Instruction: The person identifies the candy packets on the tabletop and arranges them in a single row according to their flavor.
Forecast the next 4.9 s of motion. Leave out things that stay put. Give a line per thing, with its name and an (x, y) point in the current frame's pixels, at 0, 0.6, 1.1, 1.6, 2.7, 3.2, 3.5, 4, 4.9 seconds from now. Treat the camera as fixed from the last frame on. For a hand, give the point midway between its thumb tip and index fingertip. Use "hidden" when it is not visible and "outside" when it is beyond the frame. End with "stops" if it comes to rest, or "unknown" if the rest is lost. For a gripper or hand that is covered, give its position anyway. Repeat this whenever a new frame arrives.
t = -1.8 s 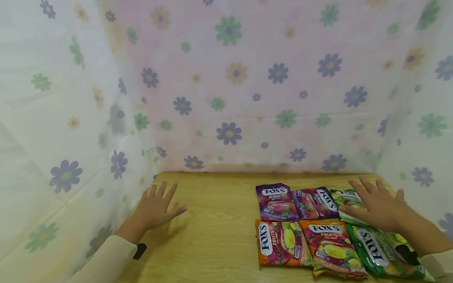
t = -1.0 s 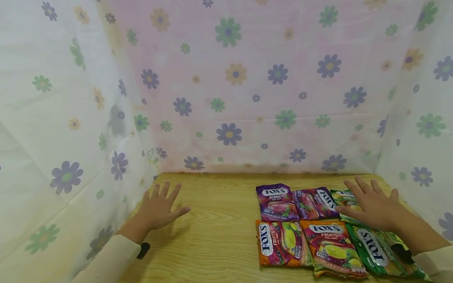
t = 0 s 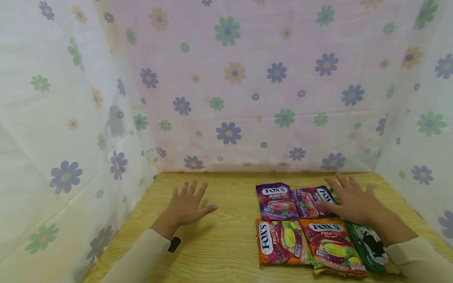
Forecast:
purple Fox's Berries candy packet: (276, 201) (276, 201) (276, 201) (276, 201) (275, 202) (275, 201) (274, 201) (274, 201) (267, 197)
left hand: (206, 194) (220, 192) (238, 190) (250, 194) (254, 198) (253, 197) (252, 197) (252, 196) (248, 193)
right hand: (317, 190) (306, 188) (299, 188) (292, 194) (283, 201) (280, 201) (280, 200) (278, 199) (272, 192)

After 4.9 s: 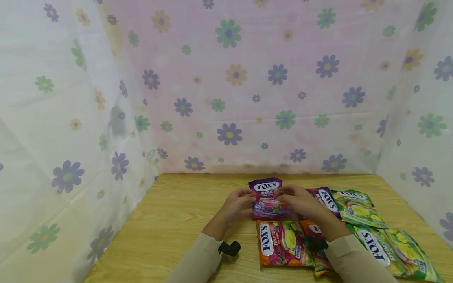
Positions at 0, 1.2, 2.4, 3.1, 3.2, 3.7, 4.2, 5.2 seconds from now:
purple Fox's Berries candy packet: (268, 198) (234, 191) (194, 194) (191, 197) stops
left hand: (249, 194) (214, 184) (171, 186) (171, 195) (172, 196) (172, 201) (172, 201) (174, 191)
right hand: (273, 193) (238, 189) (201, 190) (197, 197) (196, 200) (193, 206) (193, 206) (202, 200)

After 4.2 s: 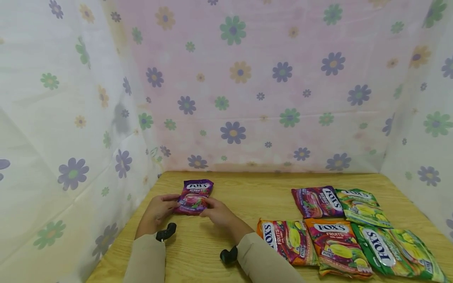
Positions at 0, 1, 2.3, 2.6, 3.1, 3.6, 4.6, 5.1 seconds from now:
left hand: (175, 199) (178, 189) (224, 186) (241, 188) (265, 190) (284, 193) (298, 191) (292, 194)
right hand: (197, 204) (205, 198) (267, 193) (284, 193) (298, 193) (315, 198) (326, 204) (325, 204)

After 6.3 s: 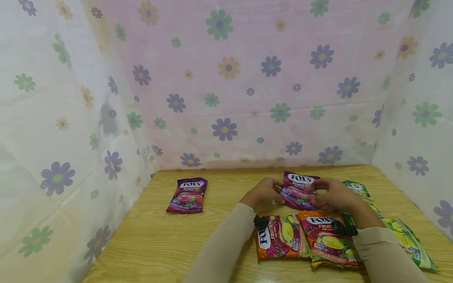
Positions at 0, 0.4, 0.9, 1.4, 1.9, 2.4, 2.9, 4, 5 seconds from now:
purple Fox's Berries candy packet: (299, 190) (295, 186) (288, 183) (278, 179) (261, 177) (246, 177) (229, 179) (220, 193) (218, 195)
left hand: (280, 195) (277, 191) (270, 185) (260, 182) (243, 180) (228, 178) (212, 178) (204, 190) (203, 194)
right hand: (308, 191) (303, 187) (297, 184) (288, 178) (272, 176) (256, 176) (240, 180) (228, 194) (227, 197)

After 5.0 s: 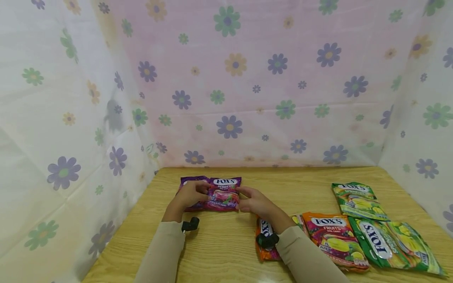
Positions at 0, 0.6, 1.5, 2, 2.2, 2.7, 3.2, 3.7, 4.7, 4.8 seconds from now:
left hand: (207, 192) (206, 192) (204, 193) (204, 193) (203, 192) (211, 191) (233, 195) (249, 212) (256, 219) (256, 218)
right hand: (231, 196) (231, 195) (229, 197) (229, 196) (230, 195) (239, 187) (256, 193) (267, 207) (271, 216) (271, 216)

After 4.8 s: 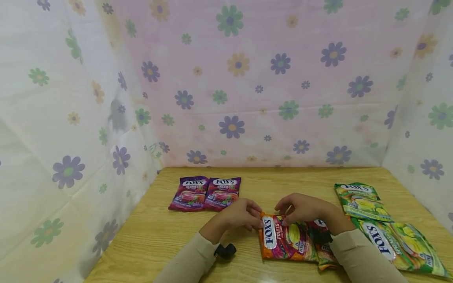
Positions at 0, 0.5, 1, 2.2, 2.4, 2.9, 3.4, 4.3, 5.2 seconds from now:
orange Fox's Fruits candy packet: (288, 237) (285, 237) (283, 233) (276, 212) (274, 208) (270, 207) (270, 207) (266, 193) (259, 182)
left hand: (258, 218) (256, 215) (258, 211) (252, 206) (250, 203) (248, 197) (249, 197) (250, 196) (240, 184)
right hand: (273, 216) (270, 217) (272, 213) (275, 192) (276, 190) (274, 193) (271, 198) (269, 186) (266, 187)

